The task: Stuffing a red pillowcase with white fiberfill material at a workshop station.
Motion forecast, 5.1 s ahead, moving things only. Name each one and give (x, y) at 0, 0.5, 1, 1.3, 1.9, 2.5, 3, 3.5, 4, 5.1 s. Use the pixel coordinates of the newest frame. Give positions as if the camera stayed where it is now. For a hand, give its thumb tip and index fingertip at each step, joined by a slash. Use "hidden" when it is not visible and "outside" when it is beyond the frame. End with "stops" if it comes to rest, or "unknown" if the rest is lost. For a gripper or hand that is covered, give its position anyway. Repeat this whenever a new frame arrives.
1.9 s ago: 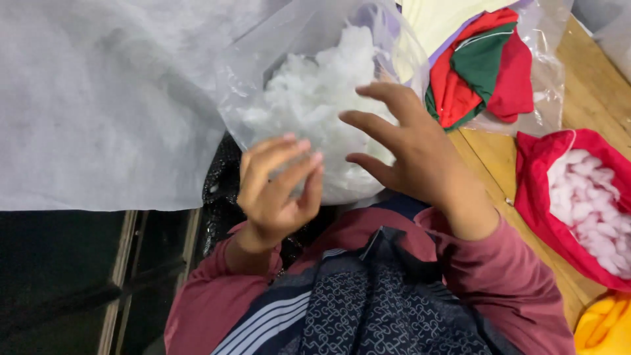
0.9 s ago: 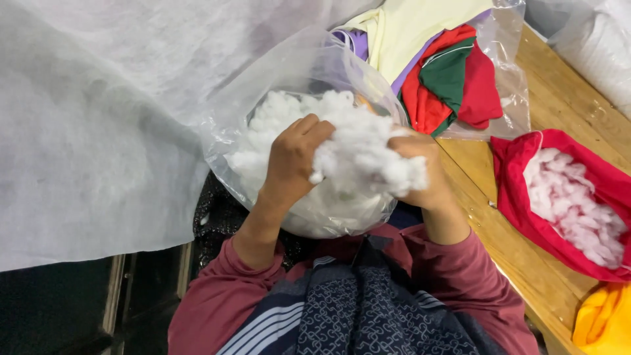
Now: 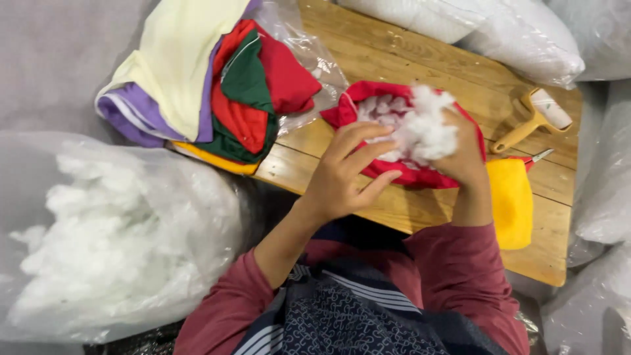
red pillowcase: (402, 133) (402, 133) (402, 133) (402, 133) (402, 133) (402, 133) (402, 133) (402, 133) (402, 133) (410, 112)
clump of white fiberfill: (426, 126) (423, 112) (423, 121) (412, 127) (427, 120) (424, 118) (428, 108) (425, 116) (415, 121) hidden
left hand: (399, 179)/(400, 145) (420, 131)/(426, 96) (377, 116)/(382, 107) (409, 145)/(418, 111) (425, 156)/(436, 107) (409, 132)/(416, 112) (408, 115)/(411, 84) (410, 109)/(411, 97) (422, 122)/(425, 109) (398, 111)/(401, 75)
right hand: (406, 157)/(420, 132) (427, 126)/(435, 100) (451, 124)/(461, 111) (412, 126)/(421, 110) (424, 125)/(442, 115) (441, 130)/(439, 112) (441, 119)/(458, 99) (443, 113)/(458, 102) (411, 149)/(414, 135) (452, 120)/(472, 97)

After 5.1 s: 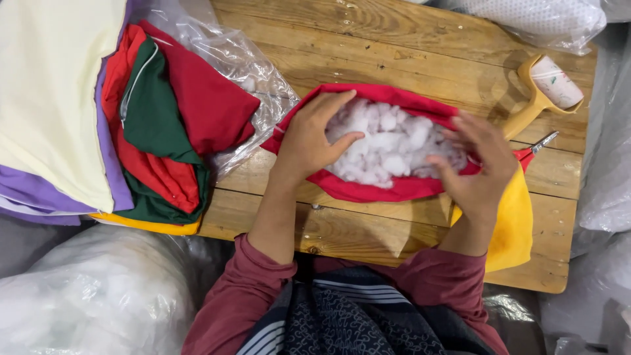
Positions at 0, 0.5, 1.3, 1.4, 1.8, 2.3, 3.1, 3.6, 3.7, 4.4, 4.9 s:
red pillowcase: (377, 143) (375, 144) (377, 139) (376, 137) (377, 129) (376, 173) (372, 170) stops
left hand: (362, 143)/(358, 96) (303, 125)/(291, 107) (265, 95)/(248, 91) (270, 95)/(255, 89) (370, 130)/(365, 126) (344, 208)/(347, 160) (351, 189)/(356, 172) (274, 316)/(276, 316) outside outside outside/(48, 330)
right hand: (433, 157)/(458, 121) (470, 156)/(473, 159) (527, 143)/(521, 161) (509, 138)/(507, 154) (429, 140)/(429, 132) (386, 223)/(392, 160) (380, 201)/(372, 186) (417, 258)/(421, 252) (347, 290)/(351, 289) outside outside

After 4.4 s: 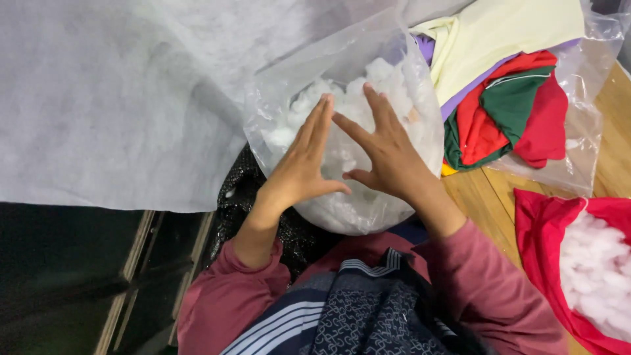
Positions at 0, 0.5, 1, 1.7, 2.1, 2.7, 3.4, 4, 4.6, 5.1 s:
red pillowcase: (577, 261) (577, 261) (577, 261) (577, 261) (577, 261) (577, 261) (577, 261) (577, 261) (615, 279) (609, 279)
clump of white fiberfill: hidden (368, 169) (473, 162) outside outside outside outside (612, 278) hidden hidden
left hand: (351, 190)/(332, 99) (359, 178)/(382, 135) (344, 126)/(346, 110) (595, 290)/(620, 276) outside outside (607, 258)/outside (610, 258)/outside (602, 192)/(608, 194) (579, 216)/(585, 214)
right hand: (349, 174)/(336, 118) (362, 180)/(354, 162) (401, 178)/(405, 161) (570, 259)/(594, 247) outside outside outside outside/(630, 279) outside outside

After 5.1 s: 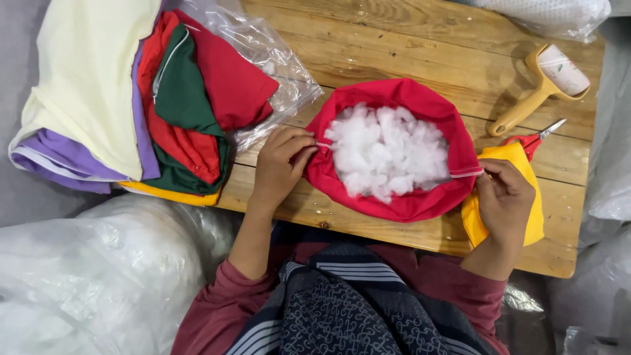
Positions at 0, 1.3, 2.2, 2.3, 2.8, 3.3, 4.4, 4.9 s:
red pillowcase: (392, 150) (393, 150) (404, 137) (409, 142) (404, 157) (378, 163) (371, 151) (378, 157)
left hand: (314, 145)/(315, 140) (227, 102)/(227, 98) (245, 115)/(249, 126) (240, 104)/(248, 105) (226, 87)/(202, 64) (249, 155)/(271, 135) (332, 147)/(345, 130) (357, 160)/(356, 157)
right hand: (483, 170)/(477, 164) (579, 169)/(580, 168) (554, 165)/(552, 181) (571, 157)/(564, 167) (624, 182)/(605, 179) (540, 211)/(545, 198) (384, 173)/(397, 144) (389, 167)/(380, 158)

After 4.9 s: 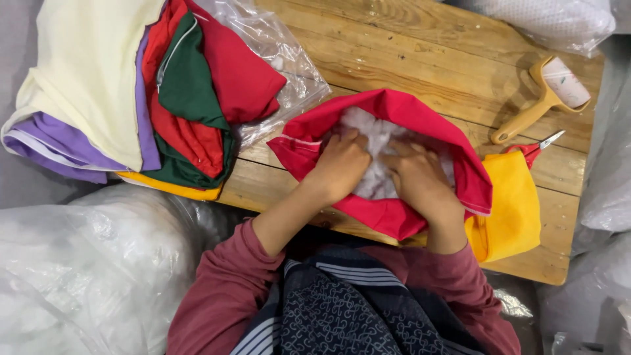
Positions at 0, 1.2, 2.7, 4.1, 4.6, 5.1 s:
red pillowcase: (383, 161) (375, 144) stops
clump of white fiberfill: hidden hidden outside (411, 141) (390, 146) (399, 137)
left hand: (361, 163)/(360, 161) outside outside (377, 153)/(391, 129) (363, 200)/(383, 122) (361, 160)/(370, 127)
right hand: (393, 172)/(384, 162) (249, 310)/(245, 313) (70, 317)/(52, 294) (440, 219)/(429, 146) (397, 157)/(412, 125) (424, 149)/(436, 117)

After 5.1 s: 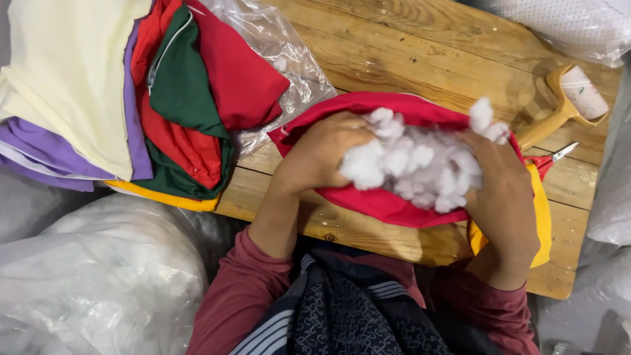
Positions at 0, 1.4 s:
clump of white fiberfill: (414, 160) (394, 165)
left hand: (372, 182)/(383, 148) (352, 172)/(346, 167)
right hand: (440, 173)/(456, 141) (434, 193)/(419, 170)

